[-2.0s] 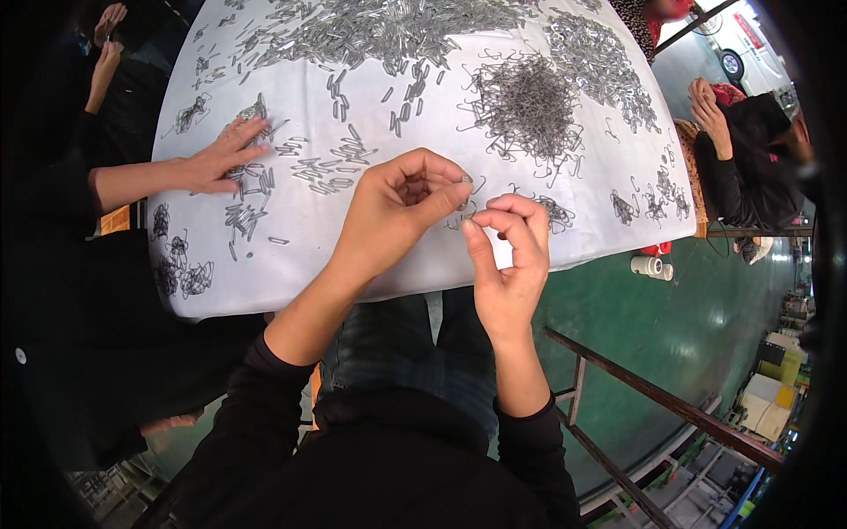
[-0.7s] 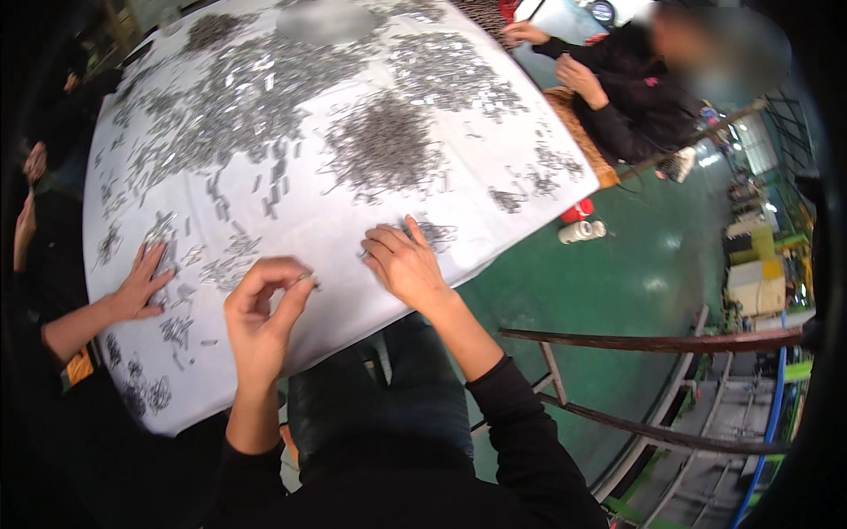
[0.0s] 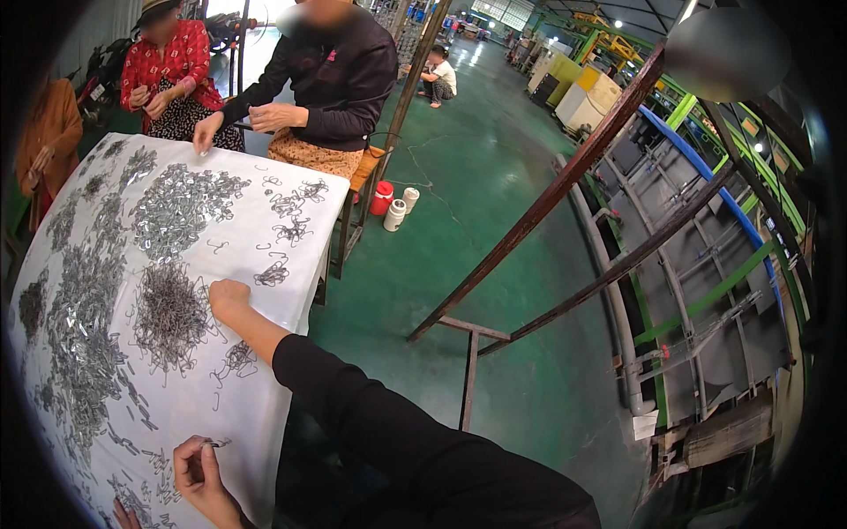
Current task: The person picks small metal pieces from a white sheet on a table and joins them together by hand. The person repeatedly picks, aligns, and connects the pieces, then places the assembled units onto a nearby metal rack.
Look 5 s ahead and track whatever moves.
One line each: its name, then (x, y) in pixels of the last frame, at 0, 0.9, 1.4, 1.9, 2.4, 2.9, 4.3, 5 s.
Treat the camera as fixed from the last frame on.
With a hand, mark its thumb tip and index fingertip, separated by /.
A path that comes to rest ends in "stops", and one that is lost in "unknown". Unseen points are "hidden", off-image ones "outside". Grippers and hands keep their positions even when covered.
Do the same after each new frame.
metal chain of links and hooks: (218, 443) (231, 423) (224, 403) (227, 412) (202, 432) (176, 407) (148, 382) (147, 374)
dark wire hook: hidden (230, 356) (220, 394) hidden hidden hidden hidden hidden
left hand: (202, 446)/(200, 445) (220, 419)/(209, 410) (228, 416)/(204, 402) (190, 462)/(183, 458) (167, 407)/(162, 399) (161, 401)/(153, 394) (146, 392)/(124, 371) (162, 418)/(158, 423)
right hand: (220, 298)/(218, 299) (220, 351)/(219, 350) (223, 398)/(224, 392) (224, 406)/(224, 397) (200, 425)/(199, 416) (181, 409)/(182, 399) (148, 374)/(146, 364) (147, 357)/(141, 343)

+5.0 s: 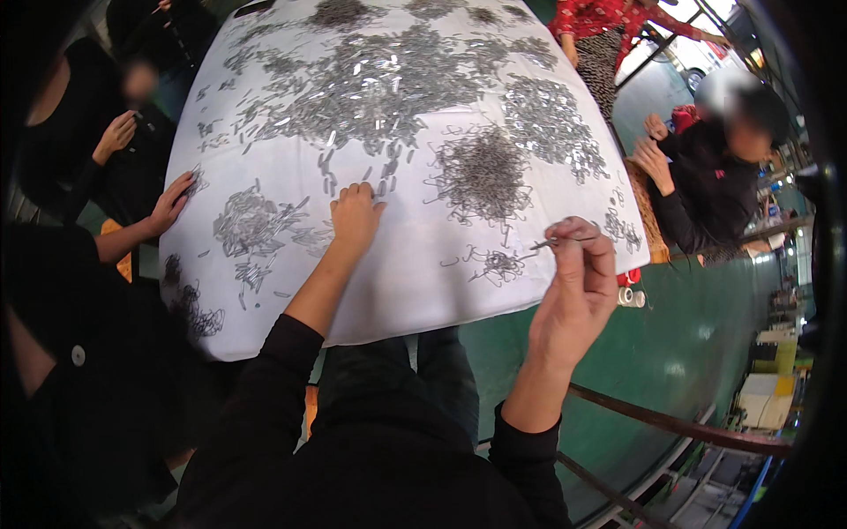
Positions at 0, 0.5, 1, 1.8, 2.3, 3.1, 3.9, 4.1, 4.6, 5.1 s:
metal chain of links and hooks: (540, 246) (471, 216) (491, 197) (483, 182) (436, 174) (349, 296) (458, 400) (457, 384) (458, 385) (467, 383)
dark wire hook: hidden hidden hidden hidden hidden hidden (446, 253) (475, 316) (471, 381) hidden
left hand: (375, 202)/(366, 198) (375, 180)/(376, 171) (468, 168)/(473, 146) (466, 144)/(473, 117) (400, 130)/(406, 96) (322, 312)/(311, 275) (449, 403)/(458, 396) (447, 388)/(455, 382) (453, 384)/(461, 367) (370, 226)/(346, 197)
right hand: (562, 245)/(569, 234) (479, 226)/(487, 225) (490, 216)/(501, 211) (529, 192)/(533, 189) (474, 198)/(487, 177) (460, 222)/(447, 218) (447, 249)/(445, 247) (478, 327)/(474, 324) (469, 386)/(473, 382) (482, 391)/(488, 387)

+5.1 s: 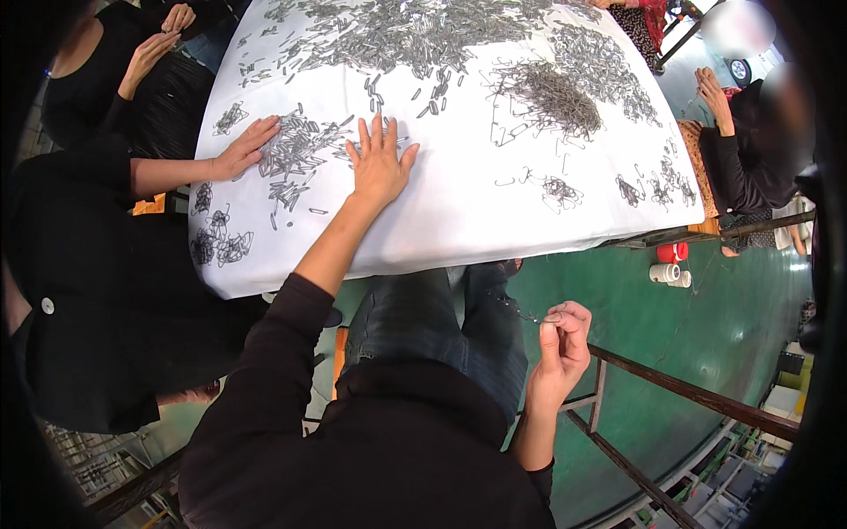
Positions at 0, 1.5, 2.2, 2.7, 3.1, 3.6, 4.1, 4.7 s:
metal chain of links and hooks: (524, 313) (516, 292) (513, 294) (506, 294) (506, 284) (515, 294) (511, 292) (503, 282)
dark wire hook: hidden hidden hidden (510, 153) (530, 187) (537, 279) hidden hidden
left hand: (418, 149)/(393, 122) (518, 283)/(524, 272) (506, 298)/(511, 288) (501, 298)/(506, 290) (498, 288)/(505, 279) (507, 293)/(515, 264) (459, 187)/(459, 176) (518, 253)/(518, 242)
right hand: (541, 324)/(548, 319) (513, 299)/(521, 295) (538, 197)/(537, 192) (521, 163)/(523, 161) (534, 190)/(529, 191) (530, 291)/(532, 288) (530, 300)/(536, 298) (511, 283)/(517, 280)

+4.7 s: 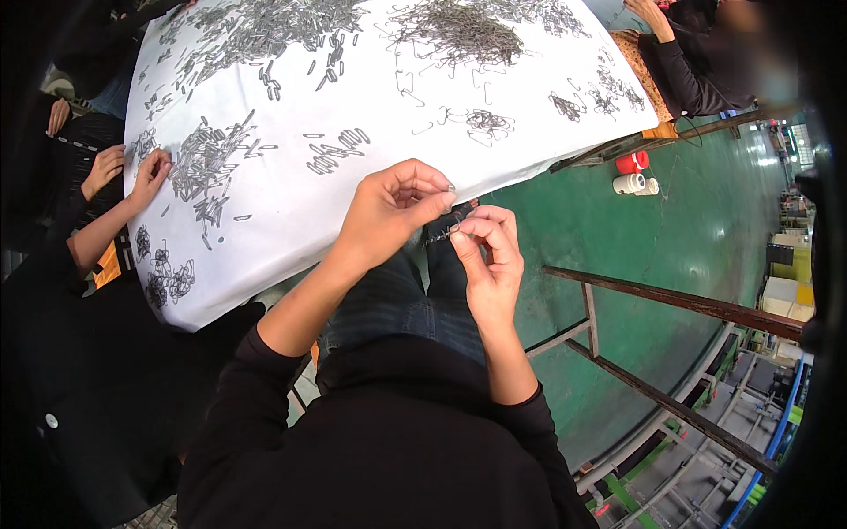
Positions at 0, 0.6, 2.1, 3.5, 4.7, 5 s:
metal chain of links and hooks: (442, 237) (438, 224) (433, 228) (451, 203) (447, 229) (455, 219)
left hand: (449, 201)/(446, 189) (444, 230)/(442, 219) (411, 199)/(410, 179) (440, 202)/(442, 195) (436, 229)/(439, 197) (438, 229)/(434, 199)
right hand: (450, 236)/(457, 231) (457, 138)/(455, 131) (464, 223)/(470, 213) (450, 216)/(455, 200) (461, 222)/(464, 218) (466, 218)/(473, 215)

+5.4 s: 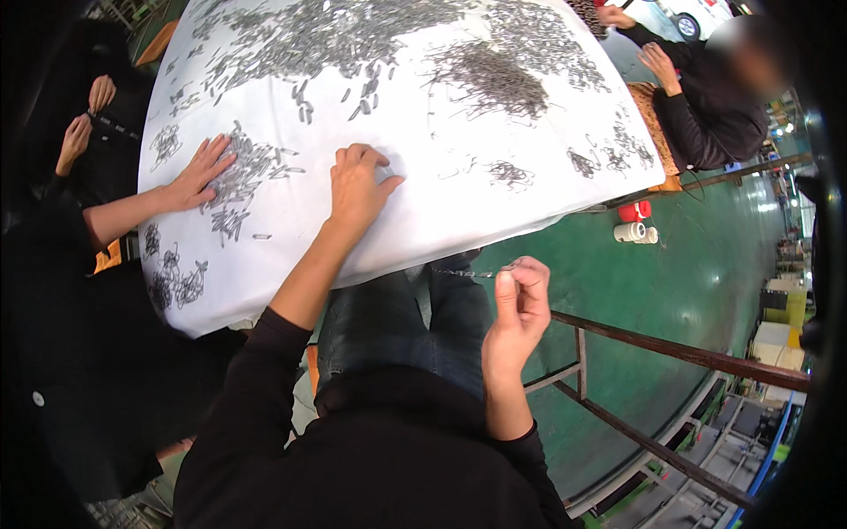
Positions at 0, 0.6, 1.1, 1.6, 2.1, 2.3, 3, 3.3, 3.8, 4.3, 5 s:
metal chain of links and hooks: (470, 274) (468, 262) (471, 261) (488, 282) (478, 289) (479, 286) (491, 275) (493, 275) (479, 280) (465, 281) (490, 259)
dark wire hook: hidden hidden hidden hidden hidden (509, 138) (516, 266) (517, 275) hidden hidden hidden
left hand: (393, 181)/(383, 164) (464, 247)/(462, 237) (468, 256)/(473, 245) (481, 286)/(488, 276) (474, 292)/(480, 283) (474, 290)/(479, 278) (484, 277)/(489, 242) (473, 272)/(474, 244) (375, 171)/(379, 166) (384, 156)/(385, 149) (480, 259)/(486, 246)
right hand: (497, 276)/(505, 274) (470, 271)/(479, 266) (468, 267)/(485, 258) (520, 124)/(520, 122) (508, 125)/(517, 121) (508, 131)/(513, 129) (509, 276)/(515, 270) (507, 278)/(514, 274) (505, 286)/(512, 282) (493, 285)/(502, 281) (480, 270)/(488, 263)

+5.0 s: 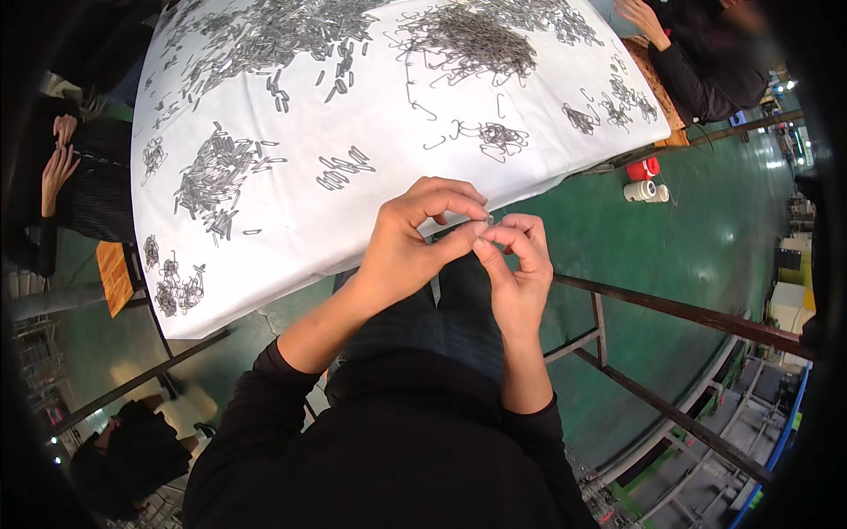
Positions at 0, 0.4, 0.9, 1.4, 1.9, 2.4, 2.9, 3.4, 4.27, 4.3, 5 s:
metal chain of links and hooks: (483, 229) (456, 245) (454, 267) (458, 273) (454, 260) (451, 256) (460, 254) (454, 254) (440, 247) (438, 246) (470, 230)
dark wire hook: hidden hidden hidden hidden hidden (419, 109) (494, 241) hidden hidden hidden hidden
left hand: (472, 231)/(477, 216) (463, 254)/(468, 240) (458, 275)/(460, 261) (462, 280)/(465, 269) (459, 267)/(462, 256) (462, 262)/(467, 250) (462, 260)/(461, 226) (407, 199)/(398, 180) (377, 167)/(380, 158) (390, 175)/(392, 167) (462, 234)/(461, 221)
right hand: (474, 242)/(482, 234) (454, 102)/(452, 99) (401, 85)/(409, 83) (450, 83)/(453, 78) (470, 136)/(469, 135) (419, 114)/(425, 114) (485, 255)/(495, 245) (492, 258)/(506, 252) (442, 251)/(454, 249) (439, 251)/(452, 249) (457, 247)/(470, 240)

